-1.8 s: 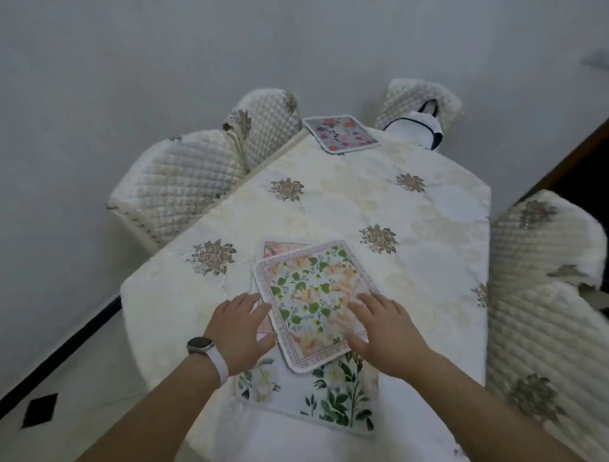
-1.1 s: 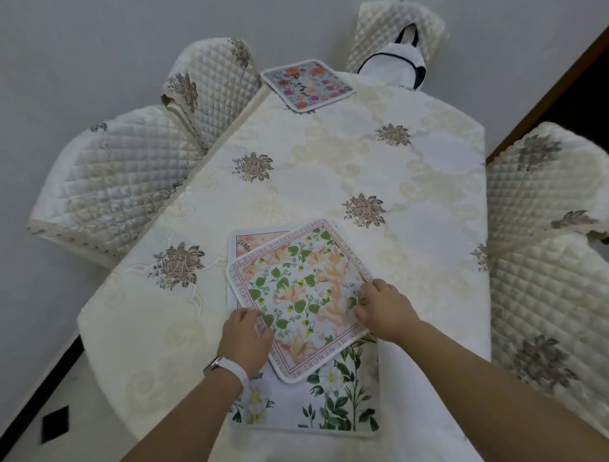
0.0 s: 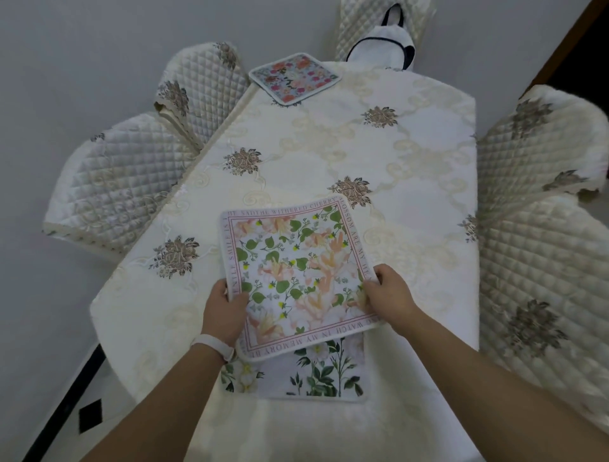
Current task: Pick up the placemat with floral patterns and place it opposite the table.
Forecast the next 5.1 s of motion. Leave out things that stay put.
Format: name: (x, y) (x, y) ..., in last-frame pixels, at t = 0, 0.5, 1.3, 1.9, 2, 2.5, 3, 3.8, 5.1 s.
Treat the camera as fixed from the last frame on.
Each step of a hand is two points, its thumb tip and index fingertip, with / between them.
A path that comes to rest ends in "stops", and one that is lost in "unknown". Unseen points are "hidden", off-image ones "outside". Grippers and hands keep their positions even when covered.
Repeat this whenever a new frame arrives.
lily and green leaf placemat: (297, 274) (300, 298) outside outside outside outside outside outside (477, 71)
left hand: (245, 293)/(244, 283) (241, 303)/(239, 290) (472, 402)/(483, 391) outside outside outside outside outside (484, 89)/(481, 84)
right hand: (369, 281)/(365, 279) (387, 320)/(382, 319) outside outside outside outside outside outside (501, 55)/(505, 50)

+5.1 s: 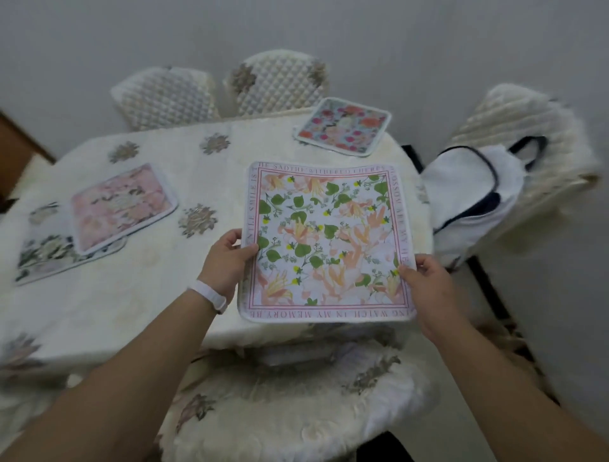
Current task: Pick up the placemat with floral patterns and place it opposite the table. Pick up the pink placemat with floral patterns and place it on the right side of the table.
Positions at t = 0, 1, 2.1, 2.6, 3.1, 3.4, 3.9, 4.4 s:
lily and green leaf placemat: (327, 240) (291, 253) (292, 262) (290, 262) (283, 249) stops
left hand: (255, 245)/(259, 237) (238, 257)/(240, 251) (255, 314)/(239, 287) (253, 318)/(236, 288) (256, 302)/(243, 291) (233, 320)/(222, 305) outside outside
right hand: (402, 266)/(399, 264) (343, 255)/(340, 252) (329, 299)/(340, 269) (327, 306)/(335, 275) (324, 279)/(327, 266) (284, 283)/(281, 274) (145, 383)/(147, 367) outside

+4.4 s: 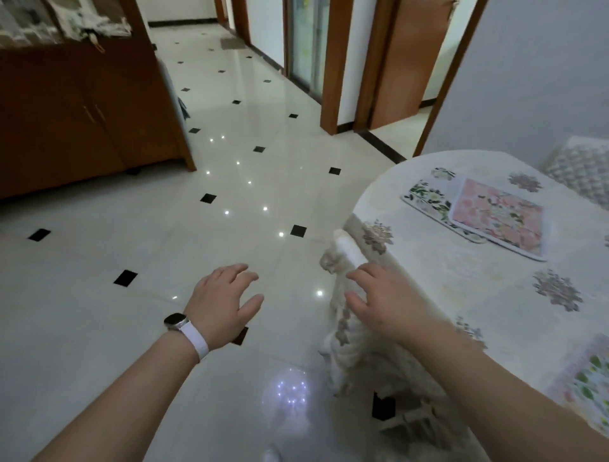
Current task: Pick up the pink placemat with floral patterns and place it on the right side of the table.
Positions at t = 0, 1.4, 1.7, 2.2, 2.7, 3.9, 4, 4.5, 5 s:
left hand: (259, 296)/(255, 280) (274, 137)/(277, 139) (284, 122)/(289, 124) (322, 104)/(331, 109) (380, 124)/(388, 127) (485, 168)/(493, 175) (486, 174)/(496, 179) (494, 181)/(509, 185) (493, 177)/(498, 180)
right hand: (347, 290)/(346, 273) (323, 148)/(326, 150) (322, 133)/(328, 136) (346, 124)/(354, 128) (396, 138)/(404, 143) (468, 200)/(470, 213) (468, 205)/(469, 217) (474, 216)/(476, 224) (465, 210)/(468, 210)

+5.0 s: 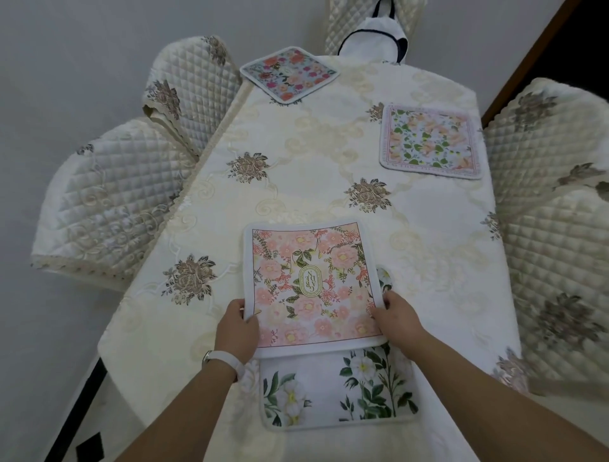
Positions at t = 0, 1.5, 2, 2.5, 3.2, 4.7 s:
pink floral placemat: (311, 285) outside outside outside (592, 181) (451, 265)
left hand: (252, 316)/(253, 306) outside outside outside (568, 242)/(573, 230) (485, 335)/(483, 328)
right hand: (375, 307)/(372, 305) outside outside outside outside (479, 221)/(483, 217)

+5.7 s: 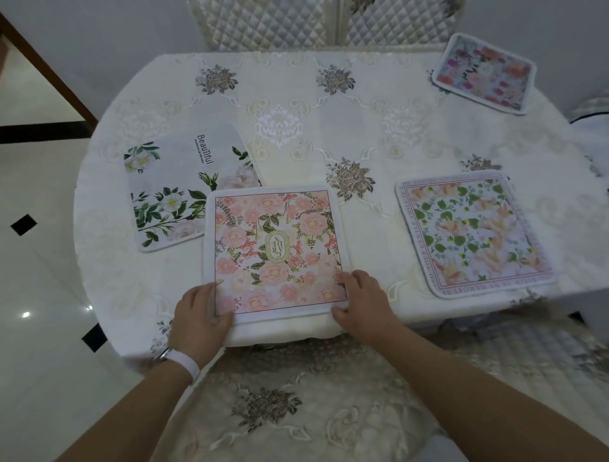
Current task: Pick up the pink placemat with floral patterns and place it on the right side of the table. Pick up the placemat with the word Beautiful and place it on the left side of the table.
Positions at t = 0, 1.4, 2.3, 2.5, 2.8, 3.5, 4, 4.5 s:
left hand: (230, 313)/(212, 286) (234, 334)/(225, 311) (232, 334)/(223, 307) (217, 336)/(209, 309) (187, 375)/(168, 345) outside outside outside
right hand: (334, 308)/(342, 277) (337, 315)/(343, 290) (346, 313)/(353, 294) (340, 311)/(346, 289) (317, 314)/(318, 295) (80, 367)/(96, 334) outside outside/(15, 207)

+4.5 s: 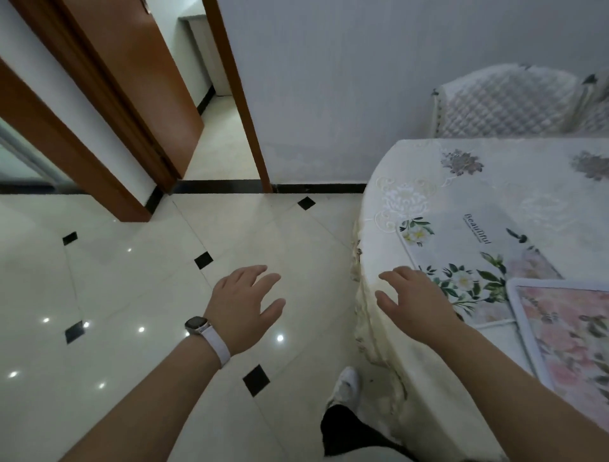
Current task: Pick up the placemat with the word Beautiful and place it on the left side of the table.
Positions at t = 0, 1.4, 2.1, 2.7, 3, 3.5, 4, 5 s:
white "Beautiful" placemat: (475, 264) (475, 264) (469, 258) (470, 261) (465, 258) (449, 240) (422, 208) (373, 110)
left hand: (280, 301)/(276, 280) (414, 193)/(428, 188) (431, 217)/(434, 210) (423, 214)/(423, 219) (423, 211)/(424, 212) (408, 197)/(409, 199) (383, 172)/(383, 173) (334, 91)/(337, 89)
right hand: (378, 293)/(381, 277) (447, 252)/(461, 258) (465, 302)/(490, 326) (478, 318)/(472, 318) (470, 315)/(464, 313) (452, 295)/(454, 295) (436, 252)/(433, 256) (384, 127)/(382, 132)

